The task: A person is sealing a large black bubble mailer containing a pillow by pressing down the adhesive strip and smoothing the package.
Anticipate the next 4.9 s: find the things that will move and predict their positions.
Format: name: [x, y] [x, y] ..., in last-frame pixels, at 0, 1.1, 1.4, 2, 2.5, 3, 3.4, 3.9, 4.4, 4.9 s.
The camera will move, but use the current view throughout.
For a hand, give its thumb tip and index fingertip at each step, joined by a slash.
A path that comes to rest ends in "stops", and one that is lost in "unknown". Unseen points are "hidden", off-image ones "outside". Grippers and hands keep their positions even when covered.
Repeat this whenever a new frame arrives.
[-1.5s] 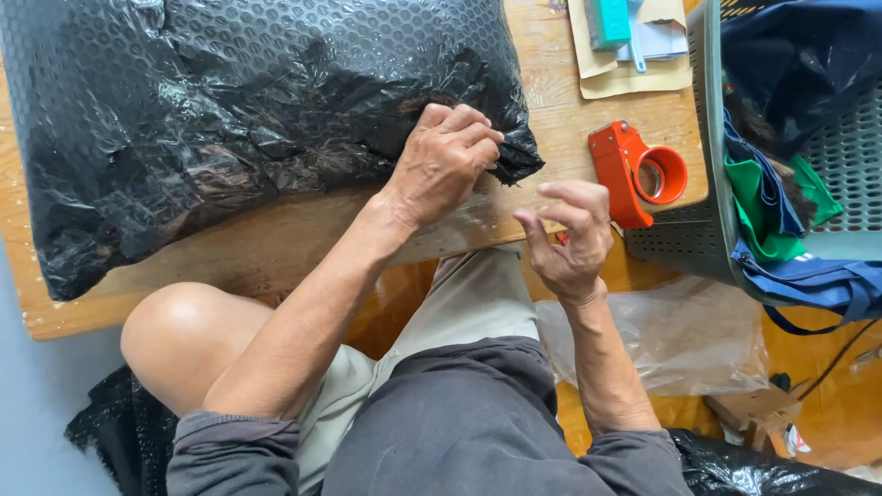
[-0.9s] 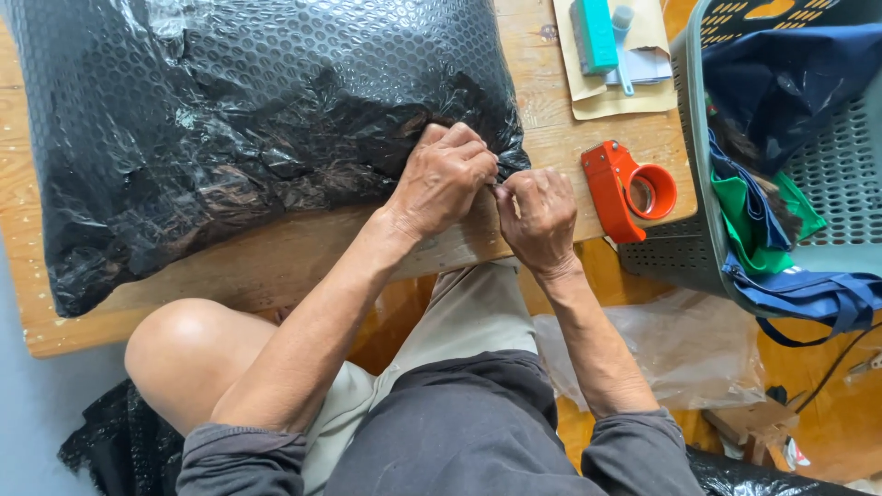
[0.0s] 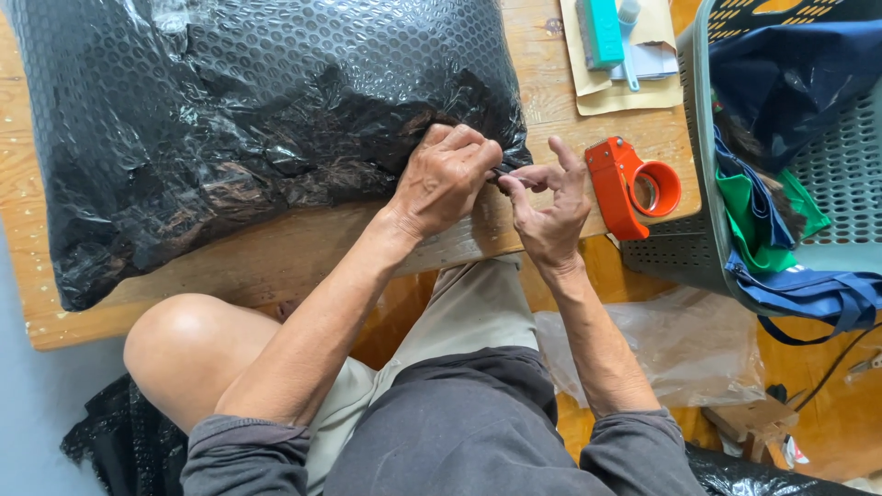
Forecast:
left hand: [498, 166]/[491, 161] [497, 163]/[491, 164] [497, 160]/[508, 158] [477, 161]/[506, 140] [479, 155]/[504, 141] [490, 151]/[498, 157] [494, 148]/[499, 157] [496, 152]/[501, 156] [498, 151]/[498, 159] [494, 147]/[505, 142]
right hand: [501, 175]/[551, 138] [521, 158]/[547, 128] [515, 148]/[563, 120] [534, 147]/[526, 150] [496, 172]/[509, 151] [517, 169]/[525, 149] [489, 174]/[515, 144] [494, 180]/[511, 159] [494, 177]/[511, 153] [493, 179]/[522, 154]

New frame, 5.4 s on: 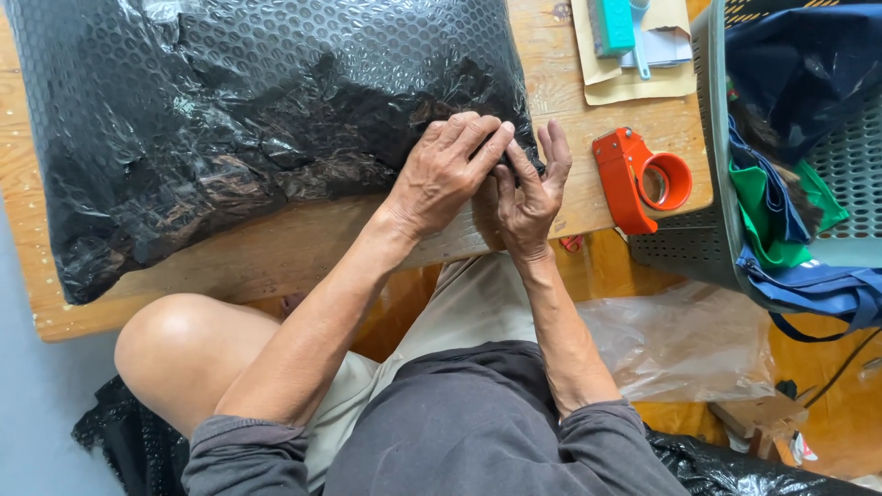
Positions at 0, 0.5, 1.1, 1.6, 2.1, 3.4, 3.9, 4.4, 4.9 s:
orange tape dispenser: [638, 179] [638, 179] [638, 179] [638, 179] [636, 174] [451, 300] [437, 299] [436, 305] [440, 307]
left hand: [491, 142]/[511, 125] [410, 138]/[425, 128] [397, 153]/[405, 158] [395, 151]/[423, 116] [358, 115]/[364, 83] [430, 242]/[418, 220] [413, 232]/[401, 201] [409, 232]/[396, 199] [397, 226]/[382, 190]
right hand: [495, 163]/[506, 139] [483, 165]/[511, 136] [466, 158]/[475, 153] [549, 177]/[579, 161] [608, 196]/[643, 177] [463, 313]/[463, 307] [436, 326]/[444, 310] [437, 335]/[444, 329] [438, 331]/[448, 328]

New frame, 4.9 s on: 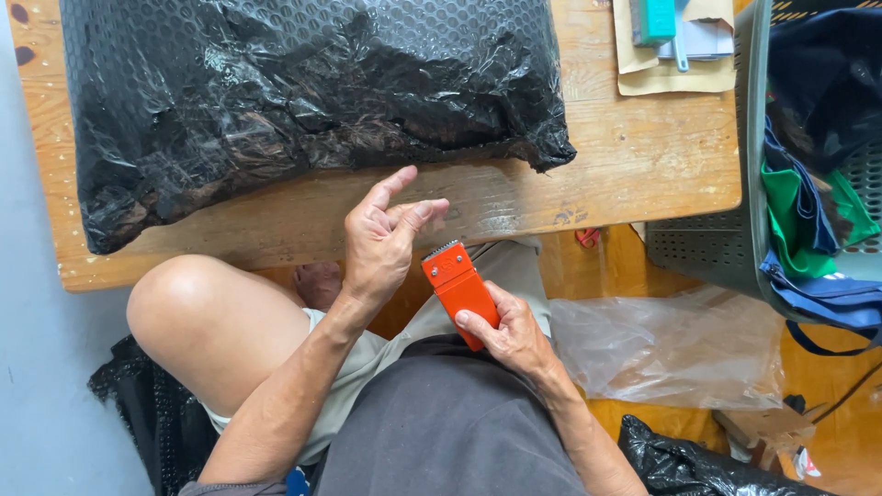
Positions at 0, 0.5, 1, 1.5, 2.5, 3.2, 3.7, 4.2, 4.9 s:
orange tape dispenser: [460, 292] [460, 287] [459, 288] [482, 300] [515, 279] [668, 172] [670, 162] stops
strip of clear tape: hidden hidden hidden hidden hidden hidden [459, 233] [454, 249] [485, 255]
left hand: [424, 207]/[411, 170] [425, 206]/[412, 167] [432, 210]/[423, 170] [491, 276]/[509, 250] [565, 411]/[583, 402] [369, 201]/[438, 168] [373, 220]/[430, 171] [437, 274]/[430, 176] [458, 181]/[450, 137]
right hand: [454, 317]/[465, 315] [454, 311]/[464, 309] [454, 312]/[464, 309] [463, 301]/[466, 298] [509, 300]/[503, 291] [622, 195]/[689, 179] [475, 228]/[466, 217] [475, 243]/[474, 243] [505, 269]/[513, 264]

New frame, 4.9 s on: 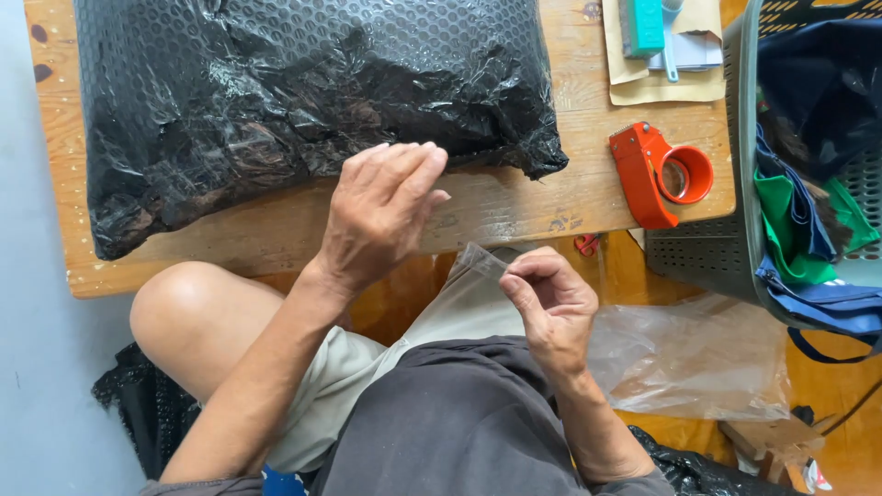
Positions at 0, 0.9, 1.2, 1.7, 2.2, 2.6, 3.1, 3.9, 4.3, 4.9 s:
large black bubble mailer: [313, 87] [321, 82] [317, 82] [310, 80] [311, 76] [322, 73] [322, 63] [320, 59] [322, 61] [325, 66]
strip of clear tape: [484, 262] [466, 213] [454, 188] [454, 155] [465, 150] [463, 149] [457, 150] [455, 120] [450, 106] hidden
left hand: [456, 191]/[447, 150] [455, 151]/[452, 153] [452, 143]/[448, 119] [443, 137]/[453, 119] [447, 160]/[448, 122] [444, 160]/[445, 133] [446, 155]/[447, 121] [441, 125]/[437, 89] [434, 115]/[431, 64] [439, 102]/[433, 71]
right hand: [504, 275]/[511, 270] [477, 207]/[490, 214] [458, 177]/[474, 187] [465, 145]/[471, 153] [469, 146]/[532, 100] [450, 156]/[476, 140] [456, 150]/[470, 157] [459, 118]/[507, 108] [453, 115]/[516, 64] [448, 112]/[511, 75]

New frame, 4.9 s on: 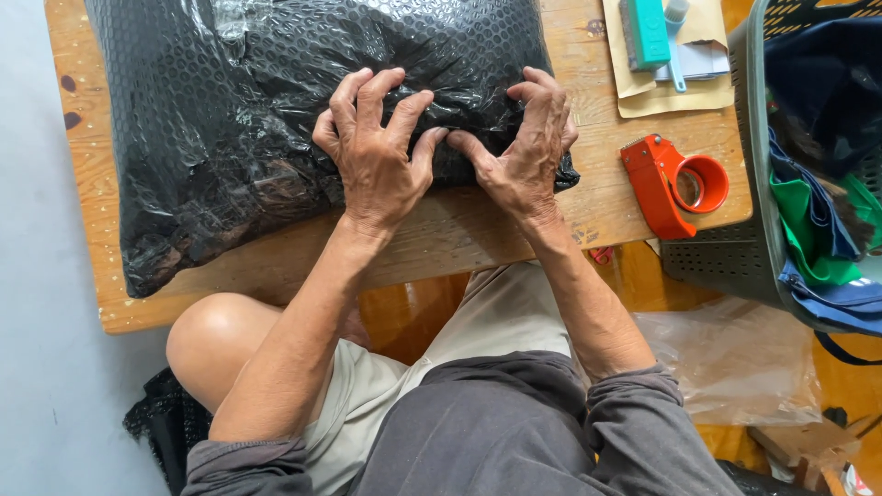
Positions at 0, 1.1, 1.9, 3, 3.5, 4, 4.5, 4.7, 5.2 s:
orange tape dispenser: [670, 185] [670, 185] [670, 185] [670, 185] [670, 185] [669, 173] [646, 201] [598, 270] [518, 292]
left hand: [438, 126]/[431, 97] [443, 123]/[434, 96] [443, 129]/[434, 100] [423, 129]/[413, 87] [419, 161]/[419, 172] [499, 183]/[522, 164] [521, 197]/[517, 164] [497, 208]/[510, 190] [474, 206]/[494, 208]
right hand: [447, 134]/[509, 97] [437, 154]/[505, 93] [481, 158]/[504, 102] [444, 168]/[508, 94] [583, 168]/[646, 135] [625, 195]/[675, 175] [622, 214]/[652, 219] [576, 284]/[587, 273] [511, 305]/[512, 289]

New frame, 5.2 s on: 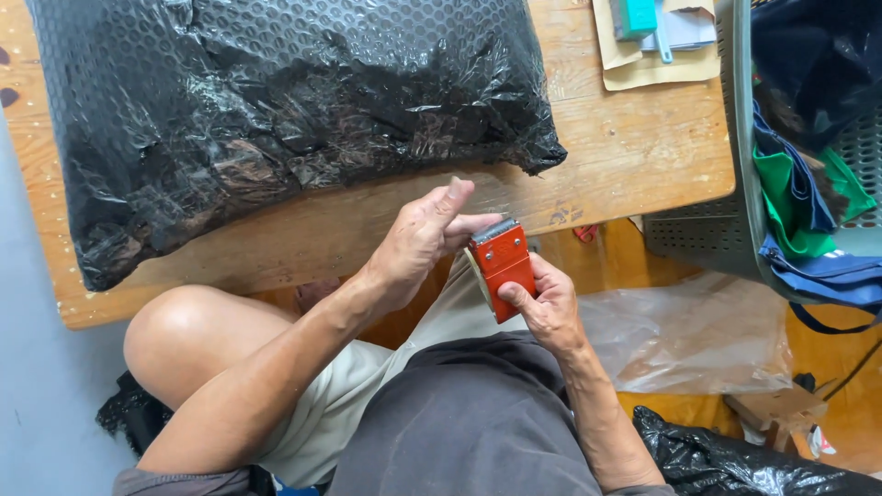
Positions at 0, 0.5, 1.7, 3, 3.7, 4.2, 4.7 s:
orange tape dispenser: [503, 270] [486, 273] [478, 281] [500, 296] [661, 158] [657, 166] [657, 166]
strip of clear tape: hidden hidden [454, 223] hidden hidden hidden [493, 231]
left hand: [454, 180]/[477, 184] [474, 215]/[455, 199] [445, 194]/[434, 170] [506, 285]/[528, 256] [452, 201]/[452, 143] [404, 199]/[458, 157] [513, 270]/[493, 174]
right hand: [496, 283]/[497, 267] [477, 286]/[480, 276] [462, 310]/[475, 292] [473, 302]/[483, 302] [609, 179]/[660, 179] [550, 200]/[573, 173] [511, 231]/[518, 220]

